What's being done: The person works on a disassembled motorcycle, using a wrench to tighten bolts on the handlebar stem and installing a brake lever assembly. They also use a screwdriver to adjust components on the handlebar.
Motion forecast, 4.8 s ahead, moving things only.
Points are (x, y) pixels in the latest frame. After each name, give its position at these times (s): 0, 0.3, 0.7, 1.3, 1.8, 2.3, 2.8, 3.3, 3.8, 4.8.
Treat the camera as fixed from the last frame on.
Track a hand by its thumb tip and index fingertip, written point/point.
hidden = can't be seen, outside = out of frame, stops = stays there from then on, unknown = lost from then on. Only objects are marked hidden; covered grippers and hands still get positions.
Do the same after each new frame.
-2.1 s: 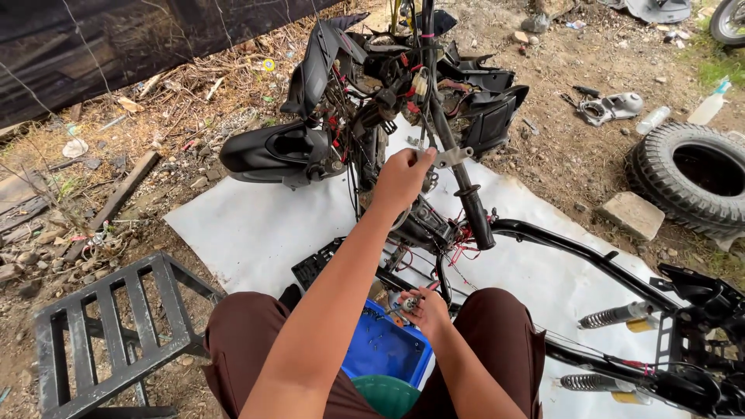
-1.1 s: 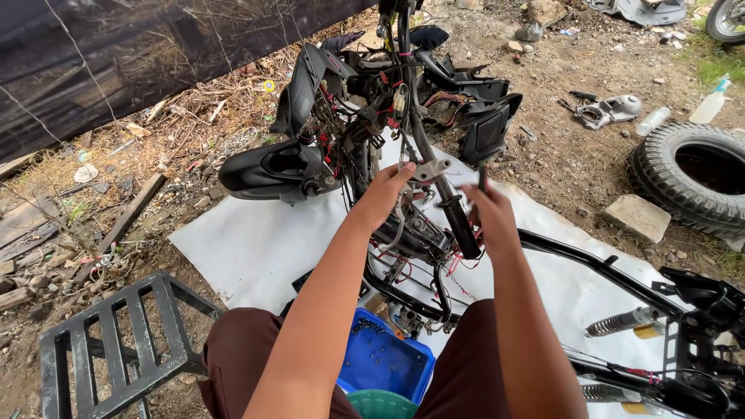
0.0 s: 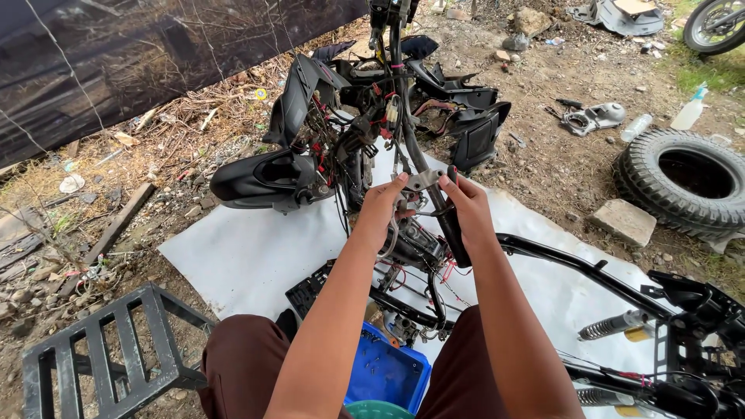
black motorcycle handlebar: (412, 145) (413, 145) (412, 144) (410, 143) (409, 142) (406, 143) (407, 143) (409, 144) (413, 149) (385, 141)
silver brake lever: (393, 230) (394, 230) (394, 229) (394, 228) (393, 227) (393, 228) (394, 228) (395, 228) (393, 232) (339, 212)
black-handled ratchet wrench: (452, 178) (461, 181) (464, 184) (465, 186) (460, 187) (452, 189) (455, 190) (461, 191) (457, 195) (381, 263)
left hand: (405, 176)/(416, 186) (404, 174)/(414, 186) (404, 175)/(414, 187) (403, 174)/(413, 186) (401, 174)/(409, 182) (397, 175)/(410, 181) (398, 175)/(412, 184) (399, 175)/(414, 182) (405, 179)/(414, 191) (363, 155)/(368, 166)
right hand: (445, 179)/(440, 180) (445, 178)/(440, 181) (444, 179)/(438, 181) (445, 178)/(439, 180) (439, 180)/(435, 179) (426, 187)/(427, 179) (428, 187)/(430, 181) (430, 188)/(434, 182) (436, 194)/(437, 186) (380, 224)/(381, 230)

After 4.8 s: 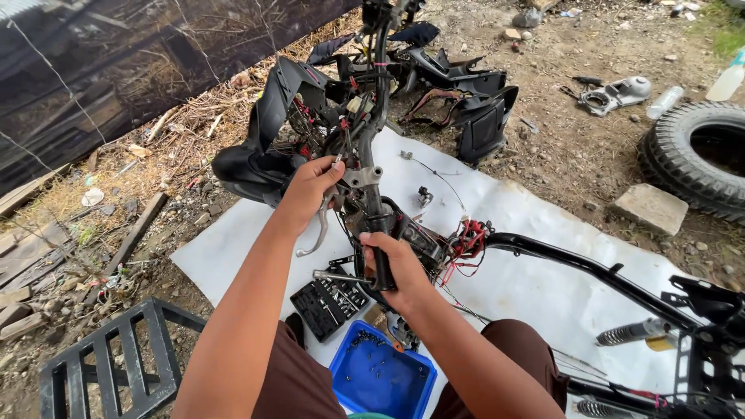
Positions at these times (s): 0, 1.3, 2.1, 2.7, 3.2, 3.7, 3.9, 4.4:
black motorcycle handlebar: (365, 145) (354, 136) (371, 147) (374, 146) (370, 141) (373, 132) stops
silver brake lever: (322, 225) (308, 215) (360, 243) (358, 242) (356, 240) (333, 207) (322, 209) (322, 209)
black-handled ratchet wrench: (368, 279) (381, 224) (441, 226) (442, 224) (443, 219) (421, 296) (406, 303) (374, 320)
steel extension bar with socket: (333, 276) (318, 256) hidden hidden hidden (402, 267) (384, 275) (345, 303)
left hand: (344, 162)/(352, 173) (337, 146)/(344, 156) (369, 175)/(380, 182) (368, 172)/(379, 176) (368, 175)/(378, 184) (344, 213)/(330, 217) (320, 235)/(285, 217) (334, 283)/(338, 279)
right hand: (365, 237)/(368, 243) (349, 223)/(352, 231) (416, 238)/(415, 238) (416, 234)/(415, 234) (418, 224)/(414, 231) (436, 274)/(428, 276) (419, 280)/(408, 281) (383, 289)/(375, 298)

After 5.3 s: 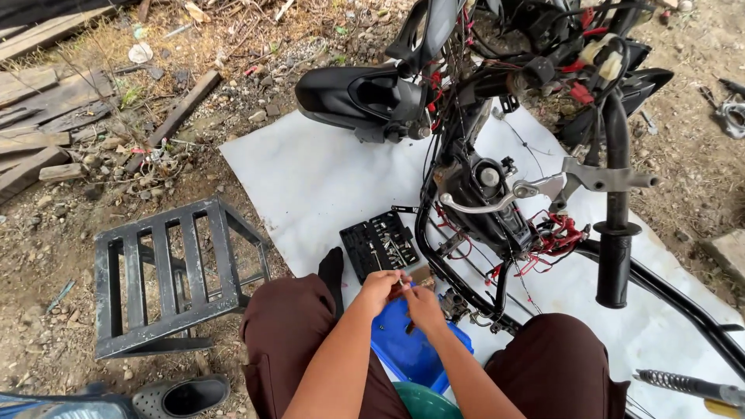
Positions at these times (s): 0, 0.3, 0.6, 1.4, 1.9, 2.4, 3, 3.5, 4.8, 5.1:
black-handled ratchet wrench: (412, 319) (401, 296) (405, 311) (395, 317) (402, 320) (408, 317) (406, 326) (402, 337) (407, 374) (420, 388)
steel extension bar with socket: (396, 282) (393, 281) (397, 272) (395, 272) (395, 283) (395, 276) (386, 290) (391, 291) (391, 307) (398, 333)
left hand: (397, 273)/(404, 274) (394, 270)/(400, 274) (395, 262)/(400, 263) (393, 263)/(399, 262) (393, 277)/(397, 273) (393, 271)/(397, 266) (371, 270)/(381, 280) (381, 273)/(388, 283) (378, 268)/(388, 288) (387, 285)/(393, 308)
right hand: (405, 285)/(405, 295) (400, 287)/(402, 294) (402, 273)/(403, 288) (399, 273)/(397, 287) (394, 280)/(392, 290) (399, 279)/(400, 290) (391, 294)/(395, 301) (394, 296)/(396, 305) (402, 323)/(405, 341) (408, 362)/(418, 375)

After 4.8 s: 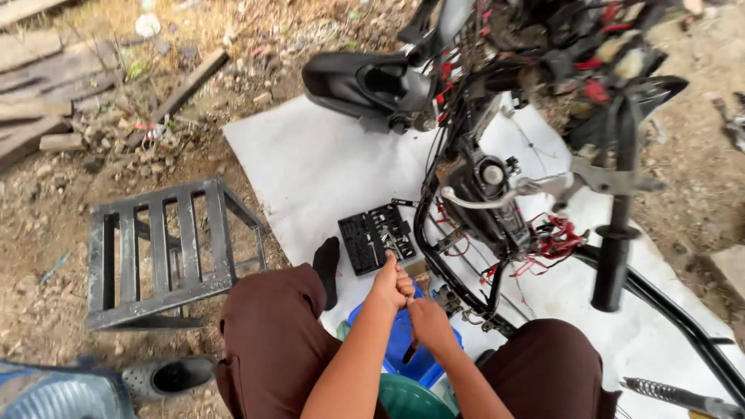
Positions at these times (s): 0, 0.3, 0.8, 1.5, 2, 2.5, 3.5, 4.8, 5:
black-handled ratchet wrench: (412, 347) (424, 359) (449, 377) (402, 320) (416, 303) (437, 309) (438, 294) (428, 261) (430, 252)
steel extension bar with socket: (399, 285) (407, 307) (462, 330) (395, 293) (405, 286) (419, 286) (421, 255) (414, 253) hidden
left hand: (388, 249)/(396, 268) (397, 265)/(401, 286) (392, 265)/(395, 266) (398, 284)/(388, 293) (397, 277)/(401, 284) (406, 288)/(409, 294) (408, 288)/(411, 291) (413, 261)/(413, 259) (426, 245)/(425, 242)
right hand: (410, 299)/(412, 316) (416, 332)/(424, 345) (469, 333)/(466, 348) (391, 300)/(387, 295) (408, 274)/(410, 285) (418, 290)/(426, 295) (431, 263)/(434, 263) (426, 258)/(426, 257) (433, 252)/(431, 250)

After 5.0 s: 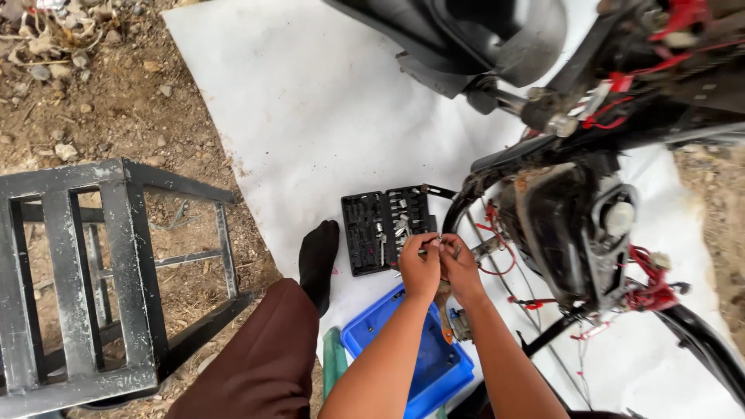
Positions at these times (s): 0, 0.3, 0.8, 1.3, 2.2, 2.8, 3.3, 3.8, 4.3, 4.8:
black-handled ratchet wrench: (438, 248) (486, 266) (601, 355) (602, 377) (591, 374) (589, 373) (588, 382) (585, 377) (581, 374) (577, 371)
left hand: (435, 241)/(435, 237) (500, 261)/(498, 255) (713, 361)/(717, 336) outside outside outside outside outside outside outside
right hand: (440, 246)/(438, 241) (488, 261)/(482, 254) (593, 344)/(581, 337) (600, 366)/(590, 361) (577, 360)/(572, 372) (575, 362)/(569, 374) (571, 367)/(566, 376) (574, 368)/(562, 371) (564, 377)/(557, 372) (565, 374)/(558, 366)

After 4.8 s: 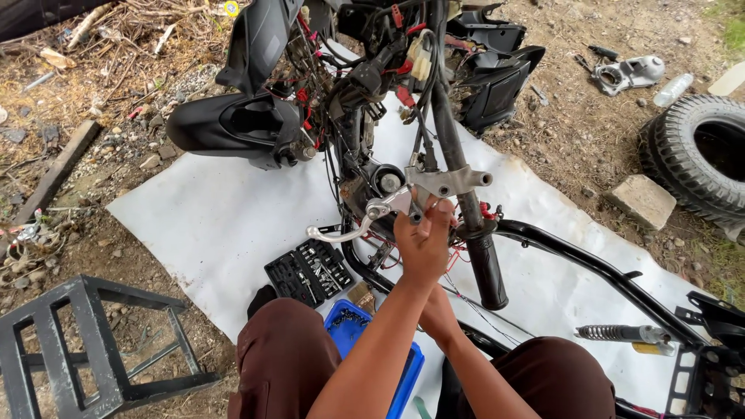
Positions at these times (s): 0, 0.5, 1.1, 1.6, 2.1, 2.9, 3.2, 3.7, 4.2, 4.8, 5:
left hand: (446, 204)/(449, 194) (439, 195)/(438, 201) (436, 193)/(423, 182) (441, 197)/(430, 193) (439, 197)/(432, 193) (441, 198)/(435, 196) (440, 195)/(428, 189) (439, 194)/(430, 192) (434, 193)/(416, 187) (451, 193)/(434, 196) (454, 193)/(437, 191)

